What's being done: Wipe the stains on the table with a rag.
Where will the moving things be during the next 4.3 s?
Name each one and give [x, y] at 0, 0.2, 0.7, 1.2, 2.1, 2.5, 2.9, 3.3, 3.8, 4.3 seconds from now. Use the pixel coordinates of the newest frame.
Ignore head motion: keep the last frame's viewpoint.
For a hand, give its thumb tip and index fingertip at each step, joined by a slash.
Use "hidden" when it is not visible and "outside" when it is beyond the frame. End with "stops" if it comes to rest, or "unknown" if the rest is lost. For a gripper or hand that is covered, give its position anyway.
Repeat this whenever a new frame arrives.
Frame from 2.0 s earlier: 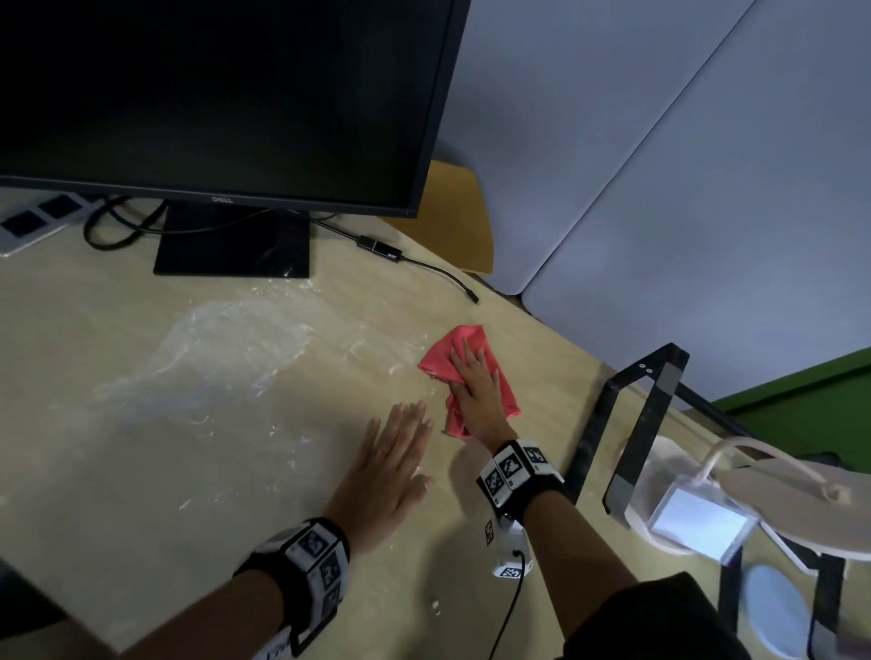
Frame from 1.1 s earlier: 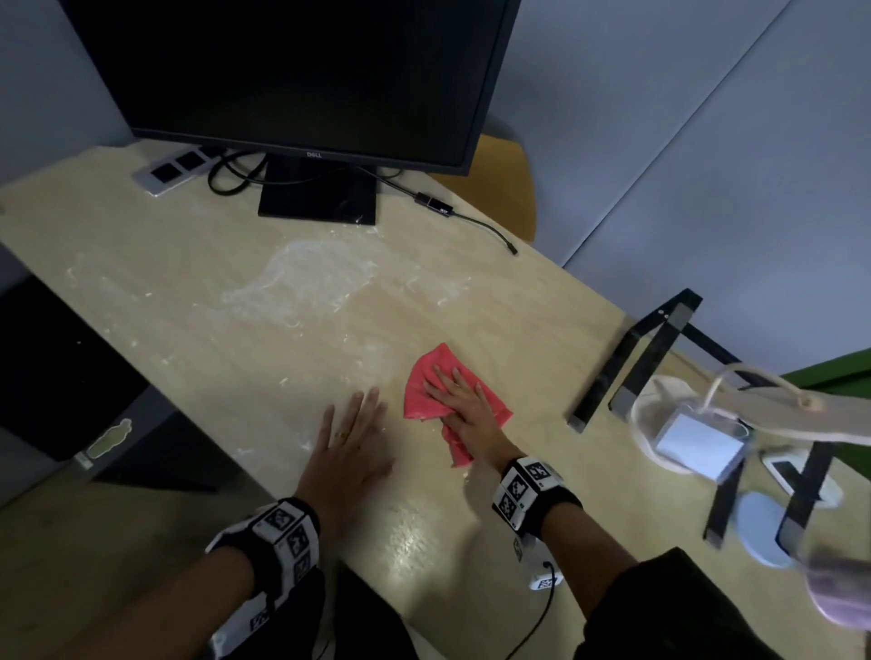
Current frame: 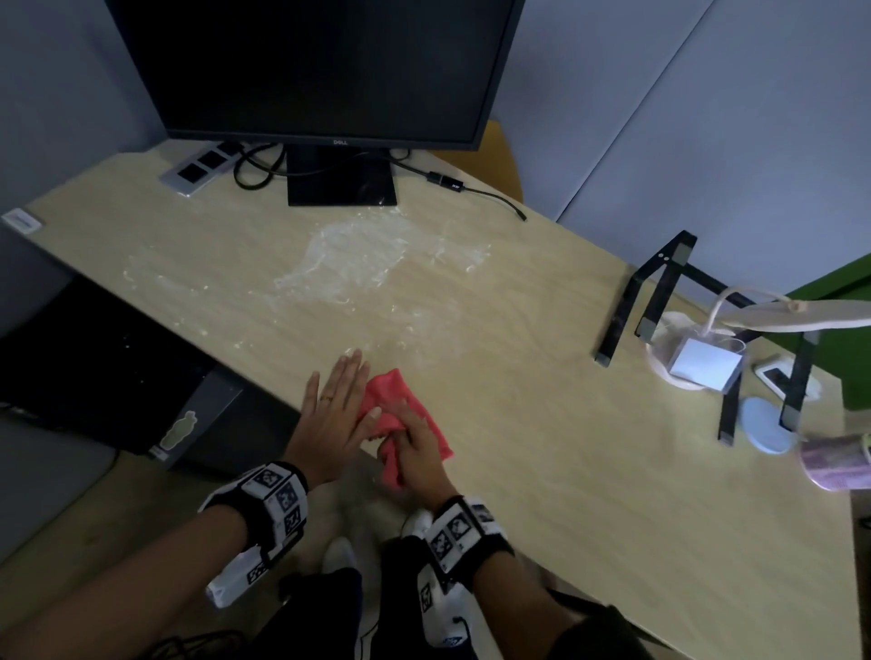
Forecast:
red rag: [401, 422] [465, 403] [524, 384] [480, 331] [485, 369] [527, 428] [430, 428] [364, 397] [356, 426] [536, 313]
left hand: [374, 407]/[361, 371] [399, 412]/[389, 368] [452, 528]/[461, 471] [454, 522]/[465, 464] [422, 466]/[427, 421] [286, 379]/[283, 341] [287, 378]/[287, 341] [289, 379]/[287, 342] [287, 376]/[284, 347] [296, 325]/[271, 299]
right hand: [395, 423]/[383, 396] [474, 406]/[461, 393] [513, 378]/[522, 350] [461, 330]/[470, 302] [492, 368]/[472, 348] [511, 439]/[505, 410] [396, 435]/[422, 396] [295, 424]/[344, 370] [375, 439]/[338, 421] [544, 304]/[547, 303]

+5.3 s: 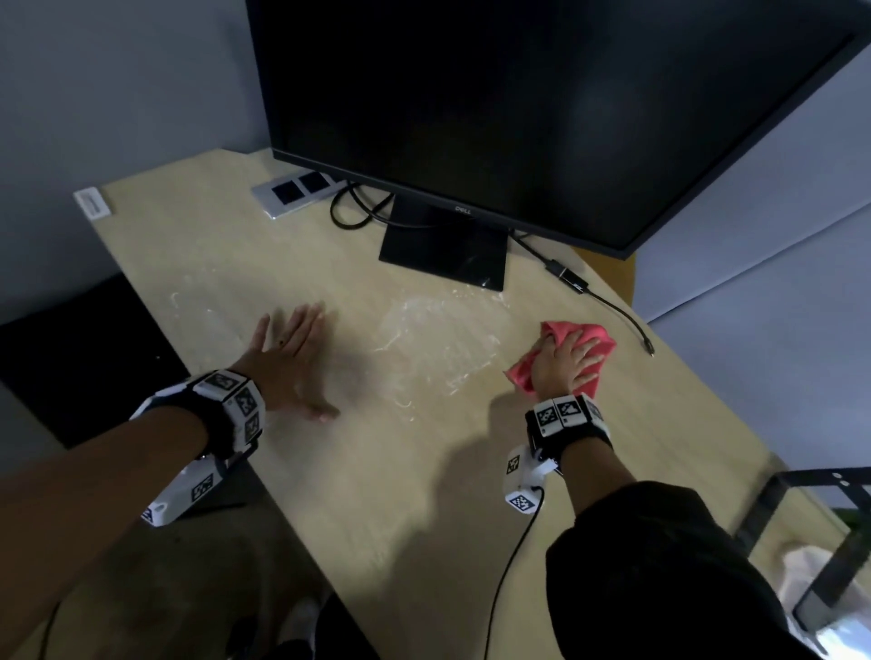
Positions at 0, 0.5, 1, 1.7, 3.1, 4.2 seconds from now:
red rag: [563, 357] [493, 320] [452, 316] [412, 336] [524, 406] [444, 485]
left hand: [335, 421]/[318, 314] [335, 420]/[315, 314] [336, 421]/[314, 312] [337, 424]/[317, 313] [340, 429]/[336, 317] [338, 438]/[333, 321]
right hand: [551, 336]/[582, 332] [476, 296]/[510, 288] [426, 301]/[456, 280] [380, 335]/[381, 297] [526, 403]/[518, 384] [424, 495]/[405, 464]

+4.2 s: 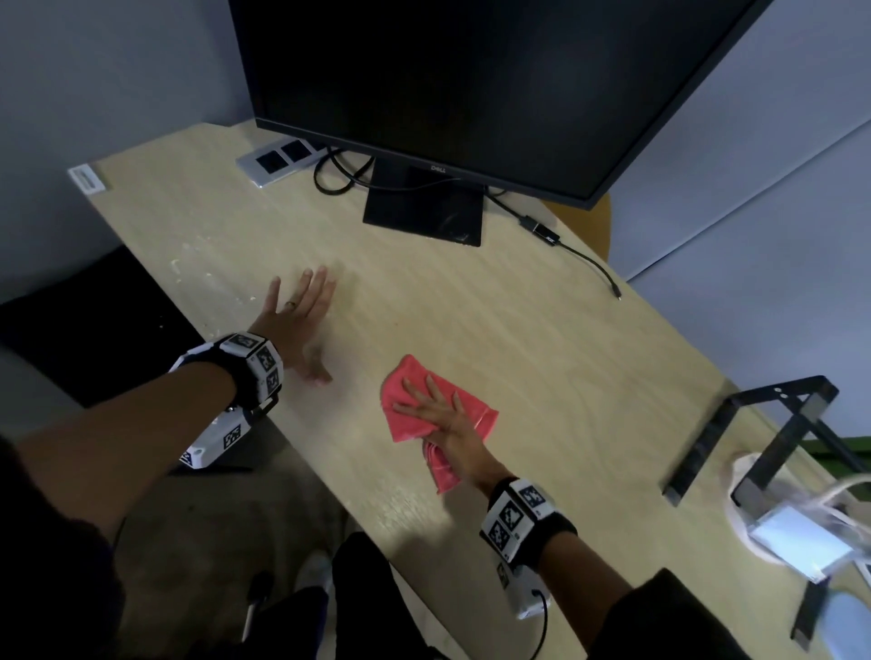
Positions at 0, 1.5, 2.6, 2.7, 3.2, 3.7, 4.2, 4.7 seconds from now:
red rag: [434, 415] [486, 456] [409, 452] [397, 450] [418, 461] [515, 392] [372, 417] [438, 418]
left hand: [337, 381]/[324, 277] [380, 371]/[392, 323] [318, 458]/[350, 348] [318, 457]/[350, 347] [317, 458]/[349, 347] [316, 454]/[350, 347] [320, 457]/[350, 340] [267, 344]/[249, 279]
right hand: [417, 425]/[398, 399] [494, 429]/[499, 413] [369, 468]/[421, 444] [358, 466]/[409, 443] [439, 461]/[456, 426] [503, 391]/[529, 366] [348, 453]/[366, 389] [449, 428]/[460, 390]

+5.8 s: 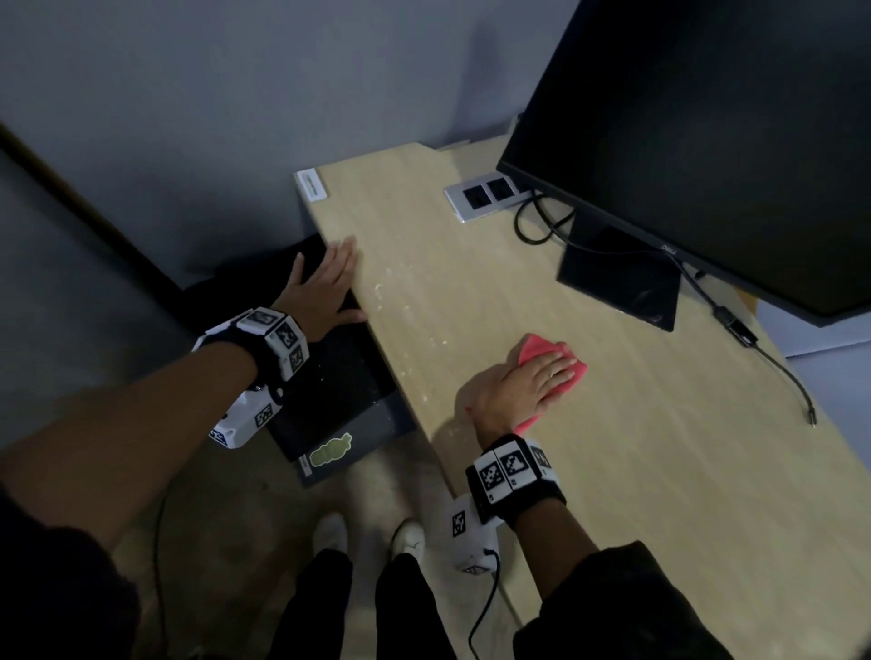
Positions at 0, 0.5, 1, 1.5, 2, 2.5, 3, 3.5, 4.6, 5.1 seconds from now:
red rag: [542, 374] [487, 280] [420, 240] [388, 262] [388, 305] [426, 399] [472, 498] [593, 487] [549, 598] [556, 555]
left hand: [368, 316]/[355, 254] [370, 317]/[354, 250] [370, 319]/[353, 250] [372, 318]/[346, 241] [346, 338]/[351, 247] [332, 351]/[354, 251] [390, 426]/[407, 315] [423, 472]/[452, 352] [416, 488]/[450, 357] [415, 491]/[453, 357]
right hand: [522, 366]/[563, 355] [467, 280]/[503, 255] [413, 246]/[420, 204] [385, 275]/[366, 240] [388, 327]/[359, 292] [426, 417]/[396, 392] [472, 517]/[443, 488] [594, 496]/[588, 444] [565, 610]/[546, 551] [528, 577]/[550, 512]

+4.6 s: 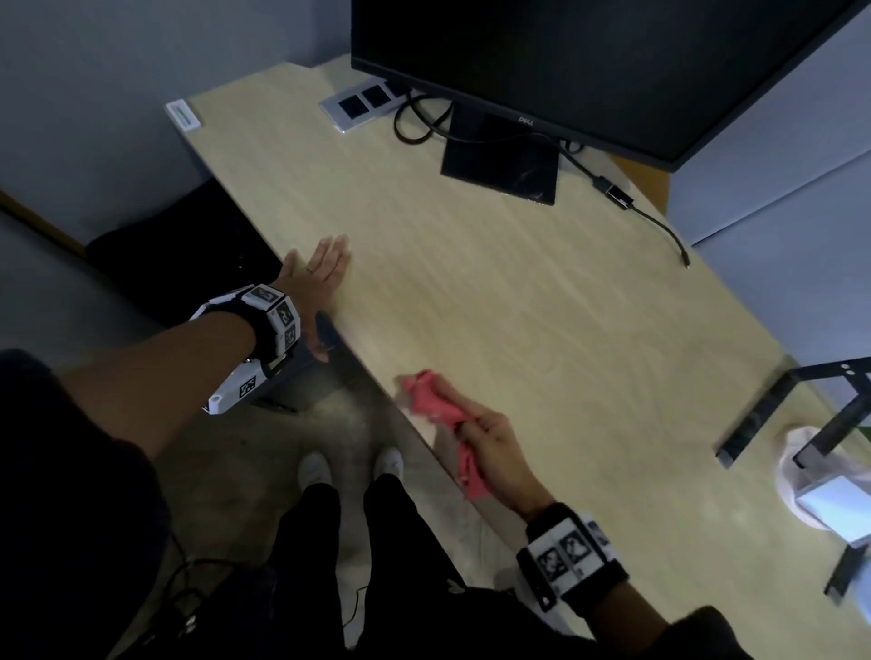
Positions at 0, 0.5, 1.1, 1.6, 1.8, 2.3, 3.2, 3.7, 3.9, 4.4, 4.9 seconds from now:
red rag: [446, 422] [454, 393] [566, 444] [646, 428] [644, 385] [579, 271] [456, 210] [445, 213] [479, 219] [573, 251] [539, 378]
left hand: [329, 365]/[343, 251] [328, 368]/[345, 251] [390, 363]/[375, 267] [448, 369]/[429, 278] [450, 370]/[430, 278] [427, 365]/[427, 275] [394, 367]/[409, 296] [430, 367]/[433, 268] [428, 367]/[430, 274] stops
right hand: [460, 428]/[440, 387] [431, 413]/[448, 363] [583, 440]/[580, 405] [632, 425]/[675, 412] [631, 379]/[671, 364] [565, 265]/[592, 241] [443, 209]/[459, 176] [446, 222]/[423, 190] [479, 227]/[459, 195] [562, 252]/[577, 220] [540, 394]/[525, 356]

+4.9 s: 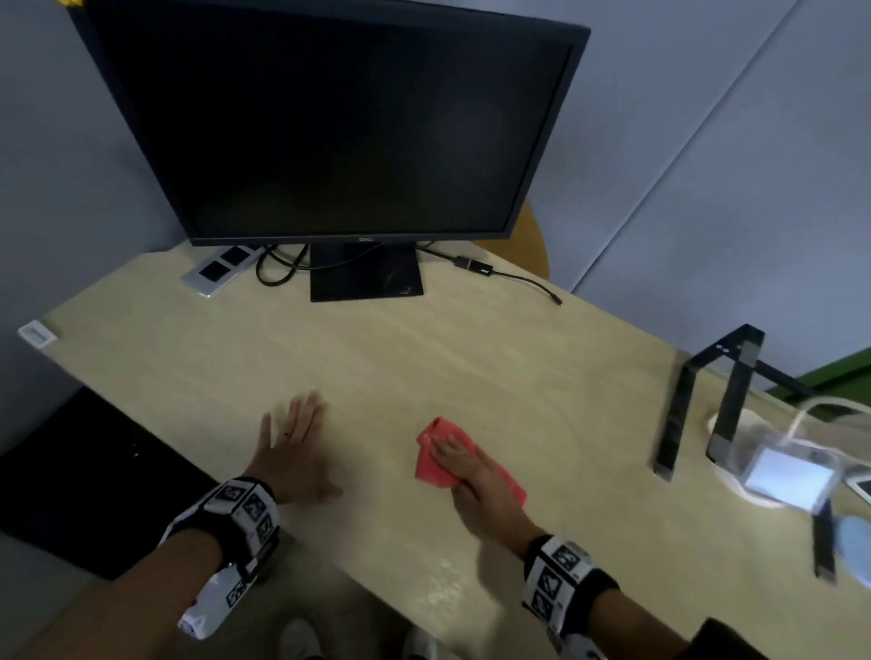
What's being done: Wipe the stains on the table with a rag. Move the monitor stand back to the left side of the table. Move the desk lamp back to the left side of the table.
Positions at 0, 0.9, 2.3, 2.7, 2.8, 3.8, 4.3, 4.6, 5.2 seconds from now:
red rag: [460, 461] [483, 535] stops
black metal monitor stand: [769, 408] [769, 408] [833, 402] outside outside [529, 377] [514, 383] [514, 403] [524, 424]
left hand: [345, 491]/[317, 404] [628, 488]/[620, 456] [776, 430]/[788, 429] outside outside [410, 400]/[443, 391] [391, 404]/[410, 377] [389, 426]/[409, 395] [435, 401]/[445, 356]
right hand: [460, 480]/[433, 446] [843, 575]/[847, 556] outside outside outside [634, 483]/[602, 495] [594, 486]/[568, 501] [593, 510]/[568, 526] [668, 542]/[653, 551]

